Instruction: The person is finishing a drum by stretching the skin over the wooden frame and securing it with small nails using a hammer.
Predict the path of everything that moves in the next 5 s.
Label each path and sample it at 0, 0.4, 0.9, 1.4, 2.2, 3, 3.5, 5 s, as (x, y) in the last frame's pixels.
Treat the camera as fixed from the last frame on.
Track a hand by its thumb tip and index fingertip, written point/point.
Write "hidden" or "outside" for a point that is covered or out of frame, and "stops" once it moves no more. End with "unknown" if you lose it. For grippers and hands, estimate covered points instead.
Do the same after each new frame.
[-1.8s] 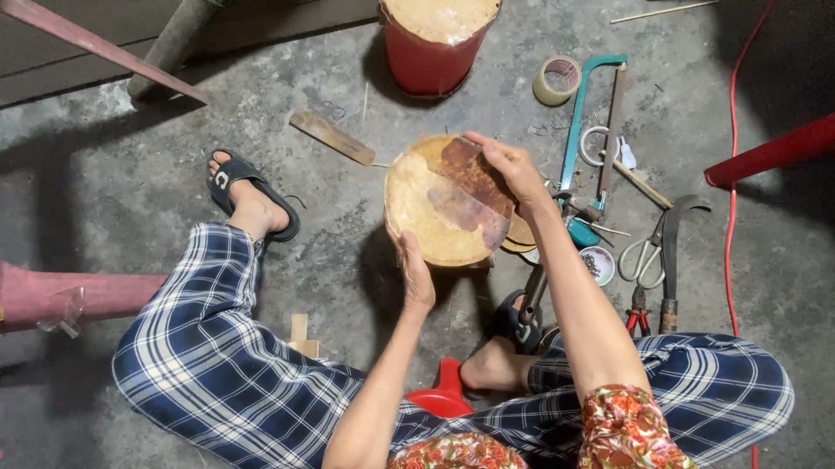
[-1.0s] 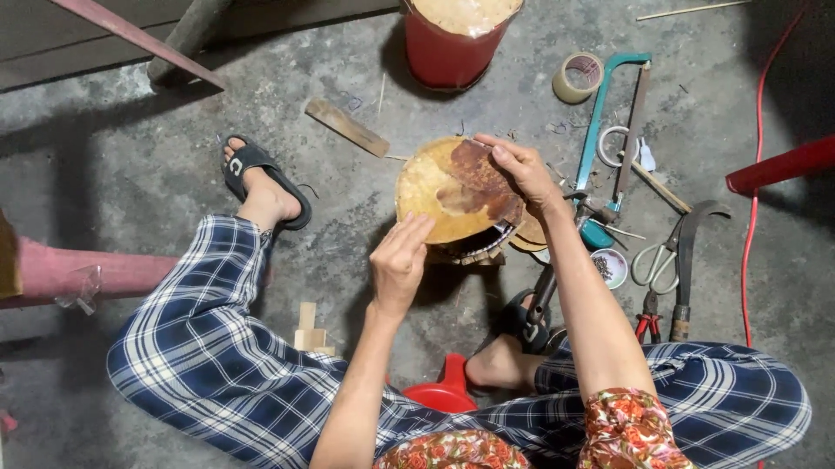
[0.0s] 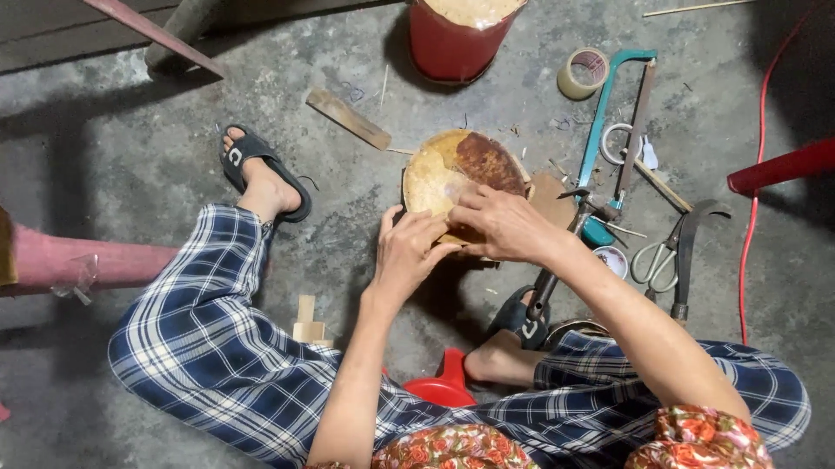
round yellow drum skin with brown patch: (465, 186) (461, 166) (468, 189) (468, 189) (467, 191) (465, 193) stops
claw hammer with dark handle: (556, 261) (556, 261) (556, 261) (556, 261) (556, 261) (574, 241) (592, 231) (661, 217)
left hand: (460, 248)/(451, 230) (411, 223)/(407, 214) (423, 225)/(410, 213) (415, 232)/(401, 215) (450, 249)/(450, 239) (451, 252)/(451, 241) (454, 255)/(450, 241) (453, 257)/(453, 249)
right hand: (464, 254)/(458, 225) (478, 215)/(461, 194) (468, 255)/(444, 237) (465, 258)/(452, 245) (641, 150)/(641, 137) (560, 257)/(566, 246) (575, 260)/(589, 228) (750, 204)/(747, 178)

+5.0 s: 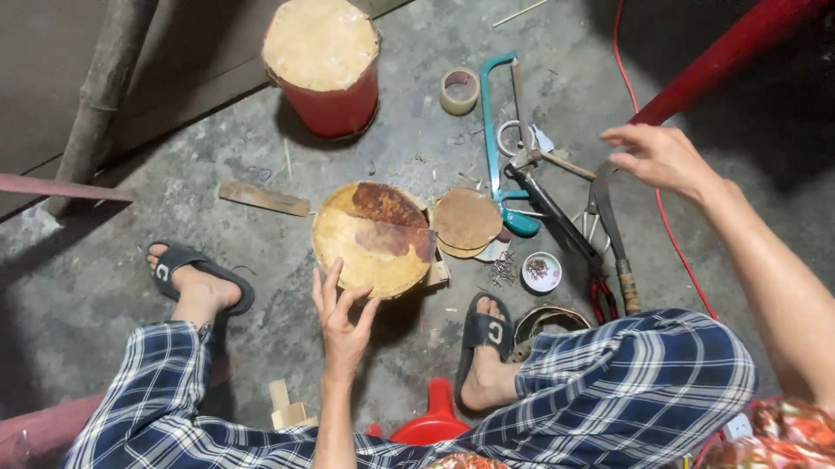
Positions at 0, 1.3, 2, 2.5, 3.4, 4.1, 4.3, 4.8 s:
small white bowl of nails: (540, 272) (537, 269) (491, 248) (476, 258) (473, 236) stops
curled piece of sandpaper: (494, 245) (494, 245) (494, 245) (484, 211) (495, 201) stops
bunch of small loose nails: (502, 270) (502, 270) (502, 270) (502, 270) (500, 261) (496, 271) (498, 253) hidden
left hand: (375, 300)/(371, 292) (471, 257)/(464, 258) (467, 232)/(454, 232) (467, 269)/(456, 258) (465, 246)/(451, 239) (465, 281)/(466, 275) stops
right hand: (612, 160)/(602, 140) (552, 272)/(556, 274) (507, 255)/(503, 252) (507, 226)/(498, 222) (481, 287)/(490, 254) (493, 270)/(497, 267) (494, 254)/(496, 248) (496, 285)/(492, 258)

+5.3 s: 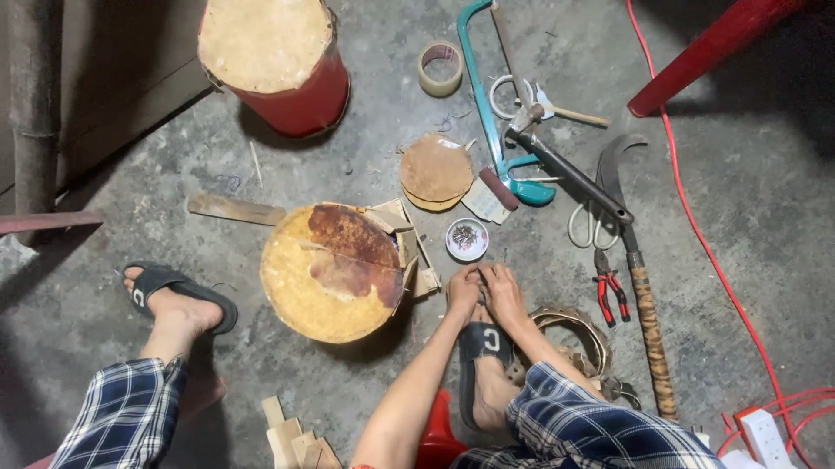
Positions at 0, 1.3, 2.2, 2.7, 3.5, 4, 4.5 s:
left hand: (474, 275)/(477, 266) (464, 282)/(467, 277) (470, 280)/(472, 273) (491, 282)/(497, 271) (297, 251)/(280, 221) (305, 248)/(285, 220) (306, 247)/(283, 219)
right hand: (482, 288)/(480, 270) (489, 267)/(495, 240) (485, 284)/(486, 280) (502, 267)/(501, 266) (521, 271)/(527, 264) (511, 255)/(512, 257) (496, 238)/(501, 239)

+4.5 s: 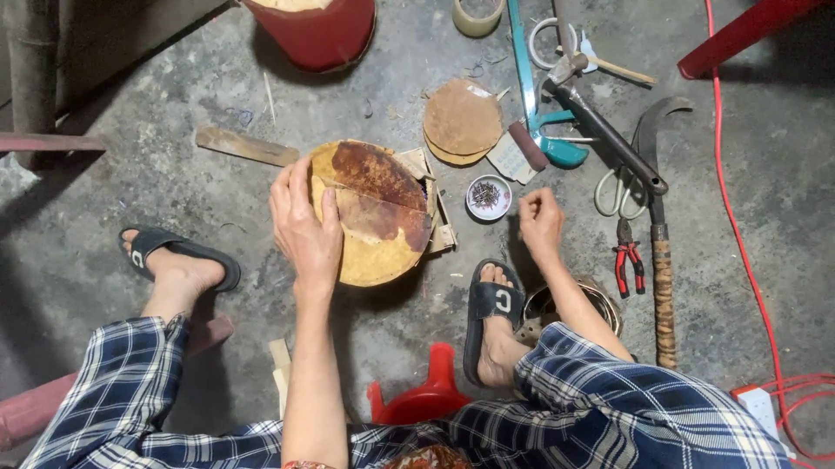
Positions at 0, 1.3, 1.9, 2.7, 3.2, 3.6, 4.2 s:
round yellow drum skin with brown patch: (361, 212) (367, 211) (385, 194) (399, 193) (420, 197) stops
left hand: (329, 190)/(308, 156) (330, 191)/(310, 156) (293, 224)/(296, 223) (289, 222)/(287, 209) (300, 231)/(290, 218) (318, 244)/(299, 241) (361, 272)/(328, 263)
right hand: (521, 201)/(527, 202) (507, 210)/(510, 203) (548, 151)/(553, 142) (419, 178)/(421, 171) (429, 152)/(429, 144) (434, 154)/(434, 147) (440, 150)/(439, 148)

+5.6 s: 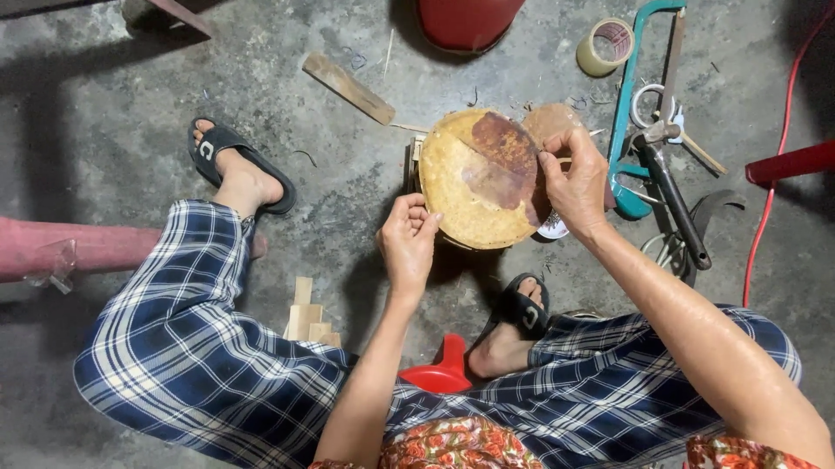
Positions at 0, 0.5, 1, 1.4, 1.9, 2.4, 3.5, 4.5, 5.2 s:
left hand: (438, 215)/(427, 199) (437, 207)/(424, 194) (436, 214)/(419, 197) (451, 241)/(455, 220) (451, 242)/(450, 229) stops
right hand: (545, 152)/(552, 150) (544, 151)/(550, 148) (543, 151)/(549, 149) (545, 151)/(554, 149) (492, 196)/(493, 187) (453, 236)/(453, 236) (454, 231)/(458, 241) (453, 232)/(453, 238) (453, 232)/(451, 236)

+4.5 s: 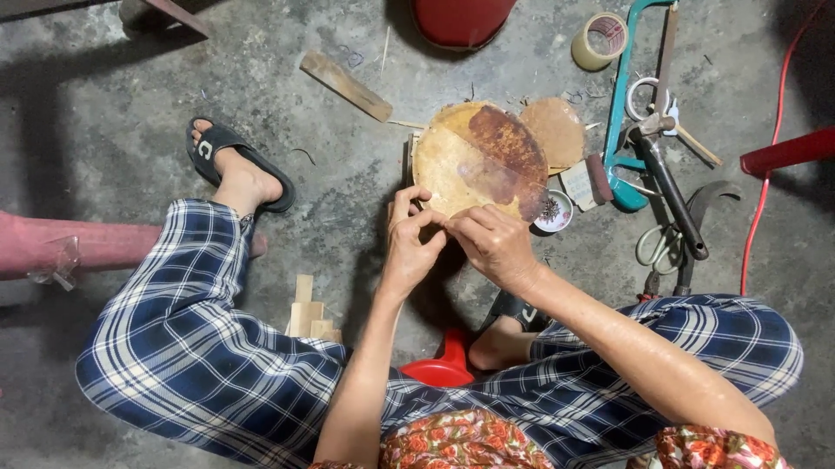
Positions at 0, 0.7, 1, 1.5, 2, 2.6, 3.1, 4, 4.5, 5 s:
claw hammer with dark handle: (668, 189) (668, 189) (668, 189) (668, 189) (668, 189) (686, 161) outside (530, 263) (525, 258) (529, 249)
right hand: (453, 224)/(454, 230) (453, 224)/(452, 228) (458, 228)/(457, 233) (660, 149)/(656, 130) (672, 204)/(706, 177) (667, 193)/(680, 195) outside (509, 253)/(513, 237) (511, 248)/(512, 233) (506, 243)/(509, 231)

